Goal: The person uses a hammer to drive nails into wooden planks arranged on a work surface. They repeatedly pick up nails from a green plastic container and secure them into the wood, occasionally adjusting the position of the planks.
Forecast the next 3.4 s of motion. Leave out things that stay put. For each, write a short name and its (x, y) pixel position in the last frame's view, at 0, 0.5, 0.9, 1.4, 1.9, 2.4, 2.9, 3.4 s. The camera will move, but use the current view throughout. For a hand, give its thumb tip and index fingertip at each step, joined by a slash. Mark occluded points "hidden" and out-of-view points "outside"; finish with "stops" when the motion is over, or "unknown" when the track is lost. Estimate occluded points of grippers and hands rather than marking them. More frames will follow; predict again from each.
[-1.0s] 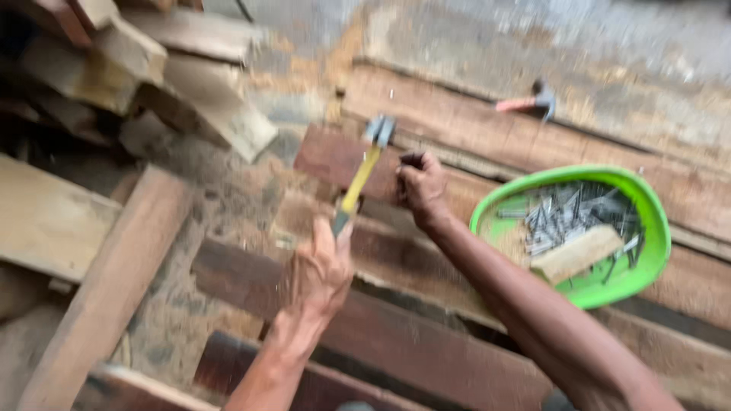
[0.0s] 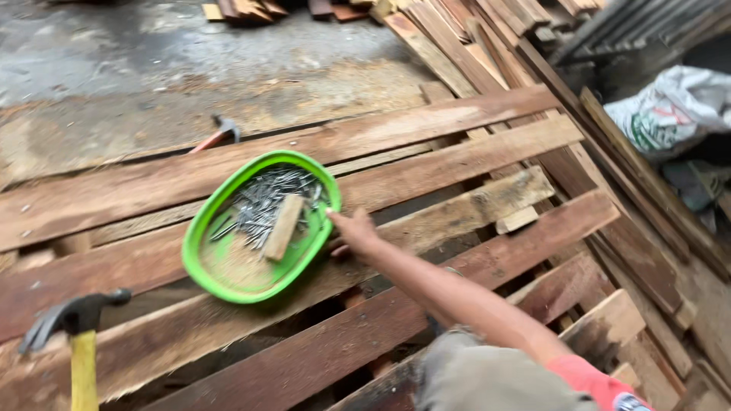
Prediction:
yellow-handled claw hammer: hidden hidden hidden (412, 125) (389, 153) (371, 146) (375, 140) (387, 162)
green plastic container of nails: (262, 227) (348, 202) (434, 194) stops
small pale wooden block: (516, 219) (516, 219) (516, 219) (521, 221) (470, 230) stops
small bunch of steel nails: hidden hidden hidden hidden hidden (436, 169) (451, 148) (486, 147)
right hand: (326, 210)/(347, 213) (403, 199)/(404, 196) (472, 180)/(468, 175) (501, 226)/(526, 197) (453, 212)/(469, 189) (433, 171)/(437, 168) (457, 147)/(456, 142) (480, 149)/(474, 148)

